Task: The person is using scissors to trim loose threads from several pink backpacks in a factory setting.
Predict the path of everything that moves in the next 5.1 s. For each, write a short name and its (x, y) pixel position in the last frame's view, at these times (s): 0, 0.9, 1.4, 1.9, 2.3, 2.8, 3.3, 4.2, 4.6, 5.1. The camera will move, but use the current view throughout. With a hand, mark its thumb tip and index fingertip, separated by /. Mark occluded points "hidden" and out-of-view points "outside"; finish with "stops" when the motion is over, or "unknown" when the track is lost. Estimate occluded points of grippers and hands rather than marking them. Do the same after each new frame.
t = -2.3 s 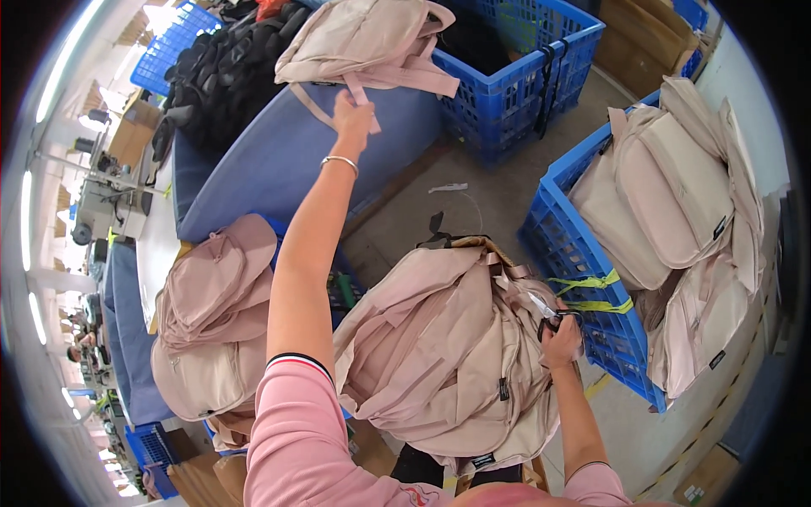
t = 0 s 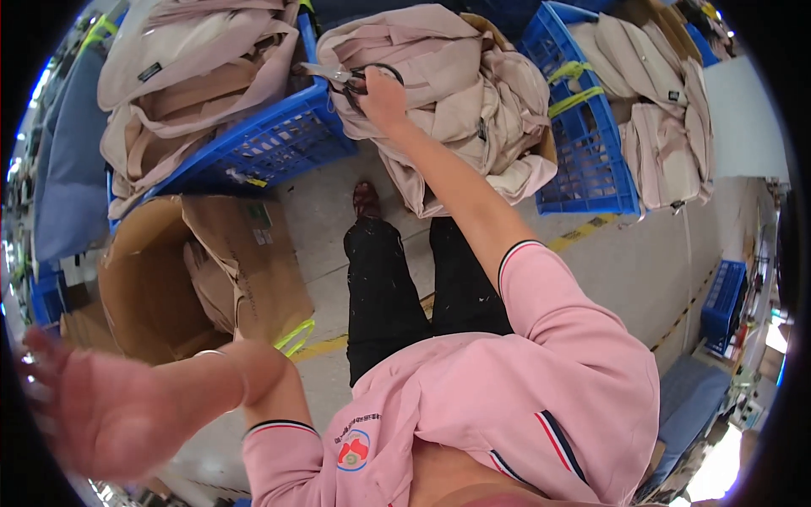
black-handled scissors: (345, 79) (466, 151) (528, 202) (523, 226) (492, 274) (518, 251) (506, 240) (499, 238) (495, 233) (503, 231)
pink backpack with zip pocket: (403, 61) (428, 173) (410, 209) (404, 212) (407, 225) (411, 228) stops
right hand: (358, 87)/(370, 79) (537, 27)/(525, 22) (506, 211)/(508, 205) (495, 241)/(505, 236) (497, 279)/(509, 273) (500, 281)/(518, 266) (488, 278)/(522, 254) (480, 276)/(512, 261) (476, 265)/(509, 255) (483, 256)/(513, 252)

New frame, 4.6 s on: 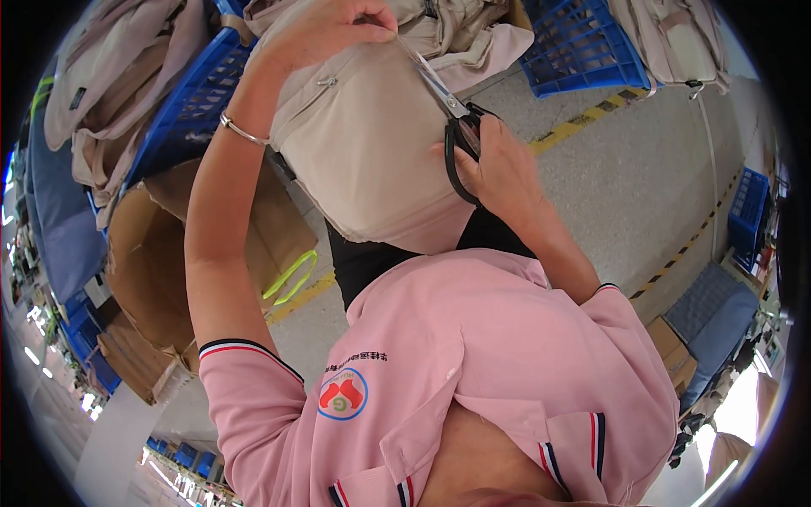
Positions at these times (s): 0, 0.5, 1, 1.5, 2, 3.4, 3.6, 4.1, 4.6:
black-handled scissors: (457, 112) (468, 107) (534, 124) (525, 134) (504, 171) (472, 119) (450, 174) (503, 68) (474, 70)
pink backpack with zip pocket: (367, 132) (374, 132) (377, 133) (376, 134) (374, 120) (352, 119) (326, 137) (212, 157) (255, 240)
left hand: (390, 36)/(385, 29) (399, 38)/(396, 34) (276, 157)/(269, 151) (342, 170)/(316, 162) (347, 168)/(320, 157) (311, 200)/(313, 194) (254, 208)/(255, 200) (149, 295)/(142, 284) (156, 342)/(148, 331)
right hand: (439, 153)/(483, 136) (449, 142)/(489, 131) (505, 148)/(508, 148) (487, 158)/(501, 154) (486, 198)/(517, 183) (462, 144)/(479, 137) (434, 190)/(446, 181) (482, 96)/(504, 100) (465, 91)/(486, 98)

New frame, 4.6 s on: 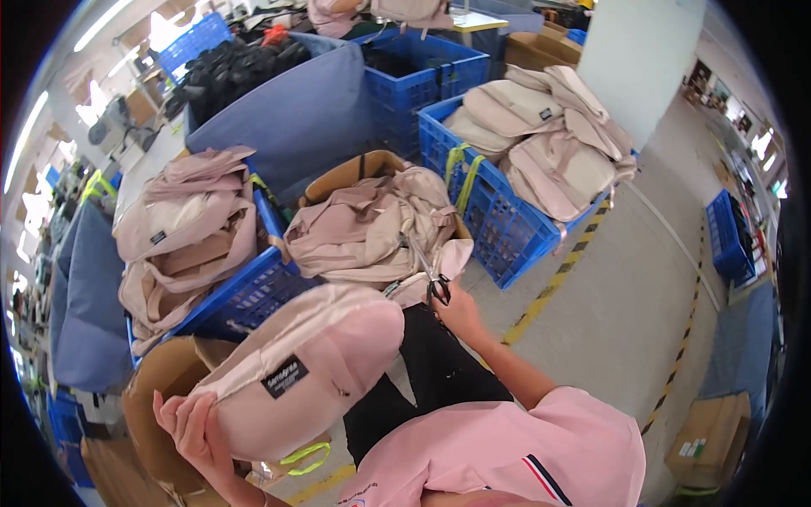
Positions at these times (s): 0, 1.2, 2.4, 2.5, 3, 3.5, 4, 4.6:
black-handled scissors: (432, 280) (437, 302) (438, 304) (439, 305) (435, 283) (408, 268) (409, 285) (423, 316)
pink backpack with zip pocket: (302, 368) (334, 379) stops
left hand: (211, 409)/(210, 398) (282, 395)/(284, 390) (279, 388)/(282, 384) (279, 390)/(282, 385) (281, 390)/(281, 384) (285, 384)/(286, 379) (290, 385)/(289, 380) (292, 365)/(292, 363)
right hand: (429, 295)/(444, 297) (436, 321)/(450, 320) (441, 324)/(451, 322) (441, 325)/(452, 323) (436, 304)/(447, 299) (408, 275)/(421, 269) (406, 304)/(425, 301) (411, 333)/(415, 331)

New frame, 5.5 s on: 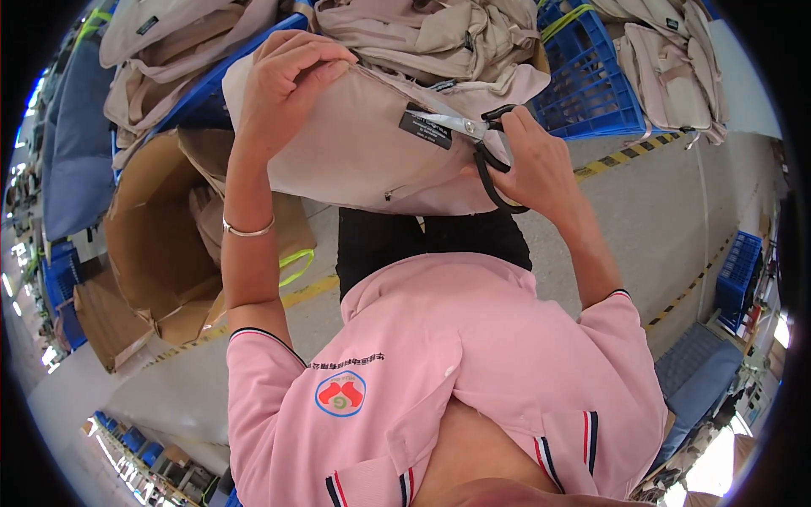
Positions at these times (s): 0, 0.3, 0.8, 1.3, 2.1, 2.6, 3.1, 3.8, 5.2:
black-handled scissors: (474, 129) (468, 135) (468, 131) (467, 136) (466, 146) (482, 154) (509, 149) (524, 142) (493, 131)
pink backpack with zip pocket: (367, 139) (366, 143) (367, 145) (367, 148) (358, 150) (360, 144) (378, 137) (208, 175) outside
left hand: (337, 65)/(346, 58) (335, 68)/(343, 60) (336, 68)/(345, 62) (336, 71)/(344, 65) (341, 88)/(345, 80) (248, 145)/(223, 146) (320, 184)/(322, 168) (143, 287)/(144, 257) (399, 48)/(397, 42)
right hand: (470, 167)/(507, 134) (463, 172)/(497, 143) (464, 165)/(500, 136) (465, 170)/(496, 149) (461, 175)/(493, 161) (465, 187)/(480, 180) (487, 179)/(498, 179) (502, 140)/(509, 144) (482, 148)/(493, 148)

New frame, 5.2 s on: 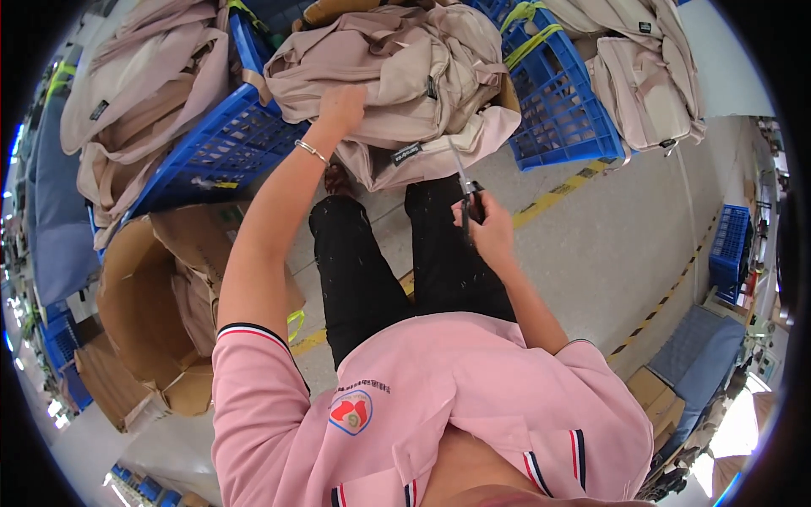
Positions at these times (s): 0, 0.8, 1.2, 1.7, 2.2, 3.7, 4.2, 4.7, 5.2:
black-handled scissors: (466, 190) (488, 195) (459, 197) (509, 215) (476, 198) (469, 224) (460, 216) (478, 214) (482, 224)
pink backpack with zip pocket: (395, 76) (376, 217) (378, 222) (379, 225) (392, 238) (390, 246) (386, 244) (372, 229) (323, 261)
left hand: (360, 104)/(357, 97) (317, 258)/(313, 248) (381, 158)/(392, 139) (387, 142)/(398, 139) (380, 155)/(378, 151) (401, 166)/(393, 165) (397, 172)/(392, 166) (320, 279)/(317, 273) (258, 264)/(255, 261)
right hand: (456, 211)/(468, 207) (468, 209)/(477, 213) (443, 221)/(472, 218) (478, 232)/(490, 226) (452, 226)/(475, 221) (454, 261)/(493, 232) (452, 255)/(477, 236) (462, 228)/(475, 238) (467, 221)/(466, 235)

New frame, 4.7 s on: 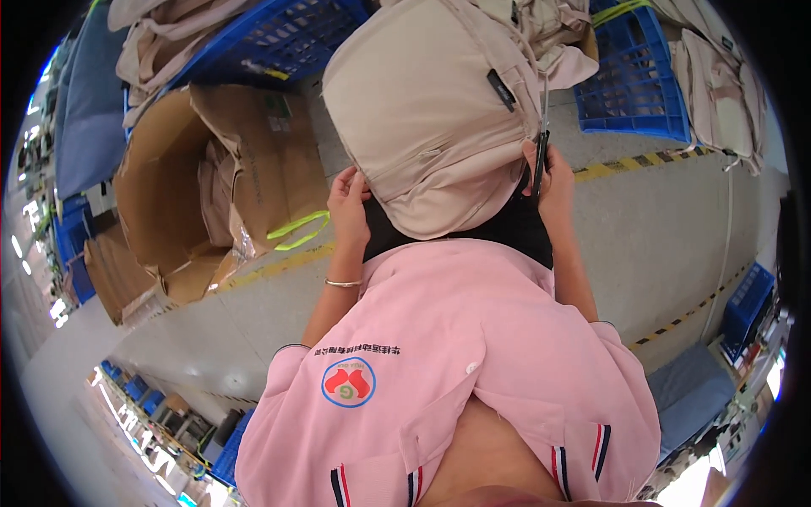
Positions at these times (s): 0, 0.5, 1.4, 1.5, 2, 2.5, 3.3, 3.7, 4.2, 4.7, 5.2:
black-handled scissors: (542, 137) (545, 146) (553, 94) (577, 89) (577, 144) (556, 130) (549, 131) (558, 129) (555, 129) (571, 131) (578, 143)
pink backpack with zip pocket: (431, 117) (400, 88) (429, 141) (440, 136) (449, 134) (448, 137) (443, 137) (446, 138) (444, 133) (448, 105) (462, 103)
left hand: (357, 168)/(355, 163) (299, 120)/(296, 117) (495, 72)/(496, 62) (495, 64)/(493, 55) (468, 43)/(465, 40) (463, 45)/(456, 41) (469, 53)/(463, 51) (479, 61)/(477, 59) (487, 64)/(483, 63) (341, 91)/(298, 84) (374, 124)/(377, 112)
right hand: (524, 144)/(532, 162) (533, 136)/(525, 154) (525, 113)/(553, 103) (536, 108)/(555, 104) (561, 166)/(597, 144) (547, 165)/(584, 142) (536, 165)/(577, 153) (543, 166)/(586, 149) (539, 168)/(578, 155) (554, 144)/(580, 152) (557, 161)/(581, 172)

